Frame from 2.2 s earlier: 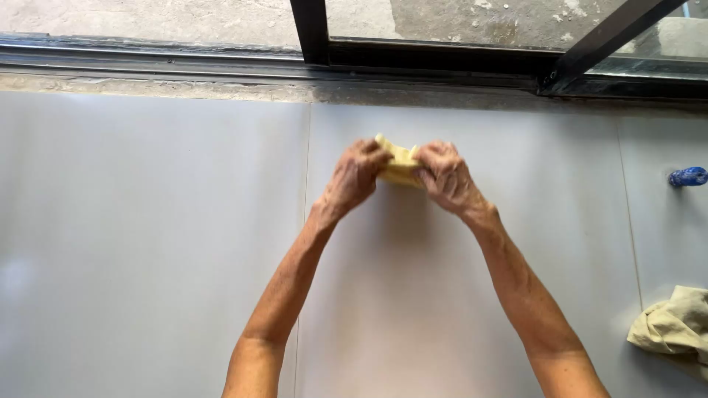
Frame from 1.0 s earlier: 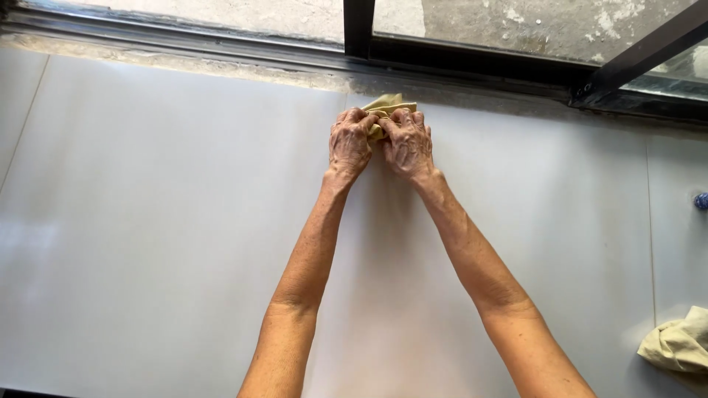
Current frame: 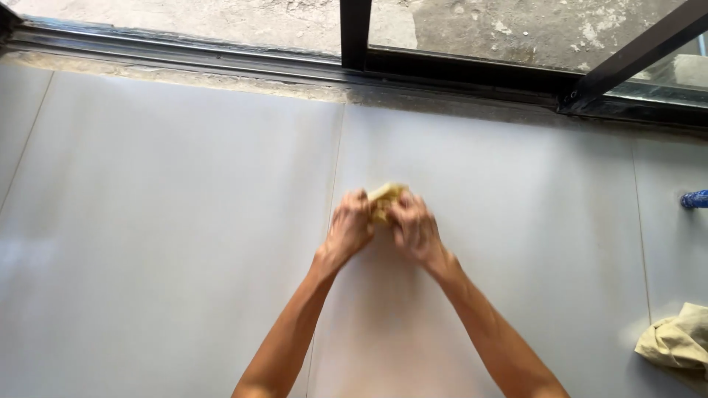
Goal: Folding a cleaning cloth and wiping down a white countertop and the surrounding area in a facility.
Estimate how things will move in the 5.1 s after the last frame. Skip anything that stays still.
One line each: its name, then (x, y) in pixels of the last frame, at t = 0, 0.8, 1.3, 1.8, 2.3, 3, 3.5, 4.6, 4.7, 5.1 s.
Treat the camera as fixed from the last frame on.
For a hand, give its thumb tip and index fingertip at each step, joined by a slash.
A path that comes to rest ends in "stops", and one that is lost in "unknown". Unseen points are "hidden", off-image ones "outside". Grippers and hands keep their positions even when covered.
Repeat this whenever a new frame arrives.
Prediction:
small yellow cleaning cloth: (384, 202) (448, 147) (414, 137) (357, 111) (336, 233) outside outside outside outside (637, 380)
left hand: (365, 217)/(374, 203) (427, 174)/(452, 151) (390, 150)/(409, 131) (345, 133)/(352, 118) (316, 263)/(335, 240) outside outside outside outside (622, 384)/(633, 381)
right hand: (400, 218)/(393, 212) (471, 172)/(461, 154) (429, 148)/(419, 136) (372, 127)/(358, 117) (361, 252)/(342, 241) outside outside outside outside (627, 395)/(631, 385)

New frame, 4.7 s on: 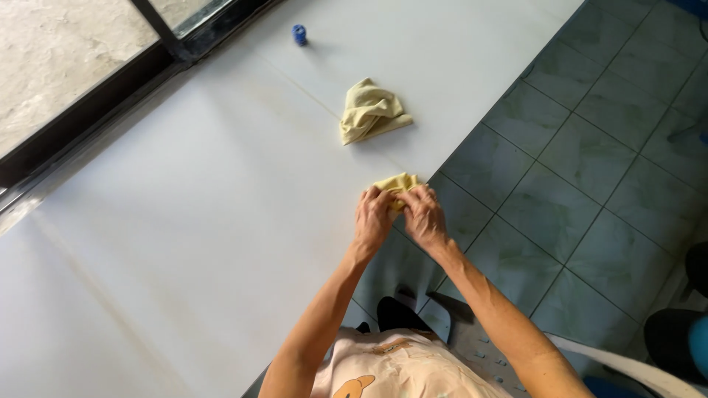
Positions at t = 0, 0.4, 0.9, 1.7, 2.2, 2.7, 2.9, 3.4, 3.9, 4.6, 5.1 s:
small yellow cleaning cloth: (397, 188) (419, 142) (392, 149) (284, 43) (249, 6) (269, 51) (298, 82) (376, 136) (373, 70) (418, 88) (476, 77)
crumpled beige rag: (372, 112) (372, 112) (372, 112) (305, 22) outside (276, 8) stops
left hand: (395, 207)/(395, 195) (412, 153)/(414, 146) (384, 171)/(392, 159) (284, 52)/(279, 45) (254, 41)/(250, 20) (273, 76)/(273, 60) (303, 110)/(303, 91) (381, 169)/(382, 144) (369, 94)/(375, 68) (431, 116)/(429, 89) (469, 83)/(475, 66)
right hand: (405, 207)/(397, 196) (426, 156)/(423, 148) (404, 163)/(396, 158) (287, 42)/(286, 42) (254, 10)/(251, 9) (288, 59)/(278, 60) (316, 87)/(307, 90) (396, 149)/(385, 142) (388, 75)/(378, 75) (439, 95)/(432, 97) (489, 64)/(477, 66)

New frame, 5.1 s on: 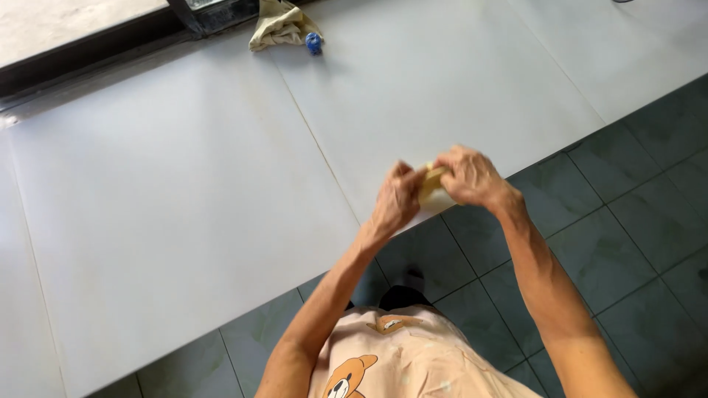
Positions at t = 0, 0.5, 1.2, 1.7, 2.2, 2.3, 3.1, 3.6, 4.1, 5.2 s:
small yellow cleaning cloth: (429, 182) (432, 139) (387, 37) (334, 15) (337, 32) (345, 49) (460, 200) (483, 166) (419, 103) (365, 19)
left hand: (418, 187)/(429, 172) (428, 166)/(435, 149) (370, 44)/(381, 30) (330, 36)/(327, 14) (332, 59)/(334, 31) (339, 77)/(342, 49) (455, 232)/(459, 202) (486, 189)/(487, 165) (416, 125)/(420, 112) (361, 36)/(364, 24)
right hand: (447, 174)/(438, 169) (456, 155)/(442, 149) (405, 39)/(392, 36) (341, 28)/(331, 8) (353, 44)/(339, 31) (362, 59)/(347, 48) (479, 209)/(465, 199) (495, 175)/(486, 164) (432, 108)/(424, 106) (372, 22)/(370, 18)

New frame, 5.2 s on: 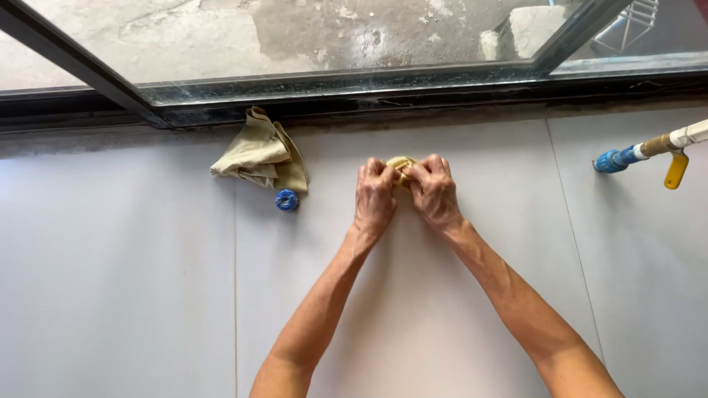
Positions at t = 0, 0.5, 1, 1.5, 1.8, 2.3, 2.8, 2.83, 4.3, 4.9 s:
small yellow cleaning cloth: (400, 169) (408, 164) (409, 119) (441, 143) (440, 129) (495, 121) (495, 122) (484, 123) (489, 135) (482, 141)
left hand: (389, 184)/(397, 173) (396, 175)/(403, 165) (396, 133)/(401, 121) (428, 153)/(433, 148) (430, 140)/(435, 131) (485, 124)/(492, 115) (489, 128)/(489, 123) (475, 128)/(475, 123) (474, 142)/(487, 133) (468, 147)/(488, 131)
right hand: (408, 178)/(407, 173) (418, 166)/(417, 164) (418, 118)/(417, 118) (448, 150)/(446, 148) (449, 130)/(445, 128) (504, 121)/(504, 118) (496, 123)/(499, 121) (484, 124)/(486, 122) (506, 136)/(499, 129) (498, 142)/(485, 131)

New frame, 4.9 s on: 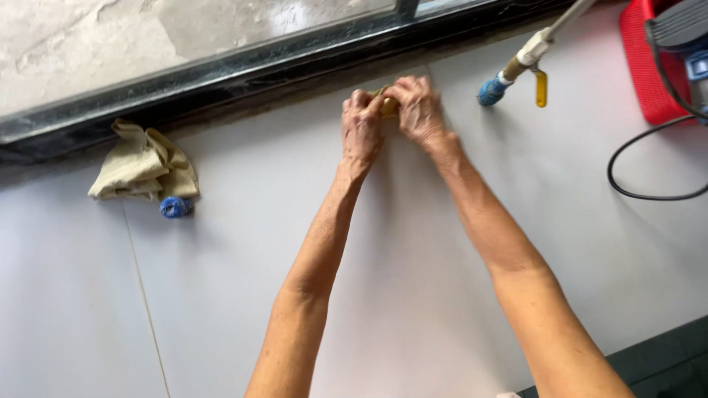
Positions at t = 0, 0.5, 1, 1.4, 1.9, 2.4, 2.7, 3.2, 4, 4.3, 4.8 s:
small yellow cleaning cloth: (387, 104) (454, 225) (478, 301) outside (609, 378) (507, 247) (471, 146) (469, 168) (626, 350) (561, 277) (511, 115)
left hand: (375, 113)/(390, 93) (441, 255)/(458, 230) (469, 327)/(486, 308) outside (590, 394)/(609, 384) (506, 272)/(516, 266) (461, 159)/(470, 146) (461, 179)/(466, 170) (613, 371)/(633, 364) (544, 296)/(561, 284) (508, 124)/(510, 114)
right hand: (404, 103)/(389, 94) (478, 238)/(463, 227) (501, 310)/(484, 298) outside (644, 389)/(623, 373) (524, 251)/(512, 246) (480, 143)/(473, 139) (492, 167)/(475, 164) (640, 358)/(630, 346) (577, 284)/(569, 277) (516, 107)/(516, 109)

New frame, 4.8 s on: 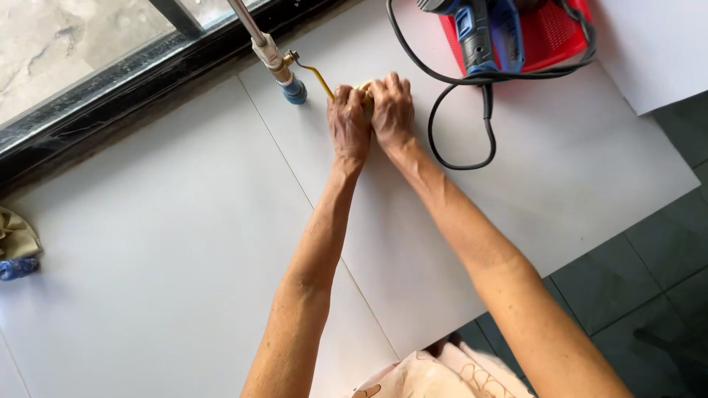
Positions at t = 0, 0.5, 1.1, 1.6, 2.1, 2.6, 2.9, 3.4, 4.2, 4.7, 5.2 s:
small yellow cleaning cloth: (367, 97) (373, 143) (457, 305) (560, 252) (626, 186) (658, 138) (651, 172) (597, 264) (659, 207) (621, 212) (641, 232)
left hand: (367, 107)/(363, 97) (371, 158)/(373, 147) (443, 315)/(454, 309) (547, 260)/(557, 255) (608, 182)/(627, 180) (646, 136)/(667, 128) (626, 172)/(652, 170) (622, 259)/(641, 272) (667, 218)/(687, 189) (670, 215)/(691, 188) (582, 249)/(615, 240)
right hand: (372, 89)/(373, 91) (387, 154)/(383, 147) (467, 323)/(466, 315) (573, 278)/(577, 263) (629, 199)/(633, 188) (664, 146)/(666, 138) (653, 192)/(657, 185) (587, 261)/(602, 254) (653, 210)/(638, 216) (622, 214)/(608, 220) (638, 238)/(620, 244)

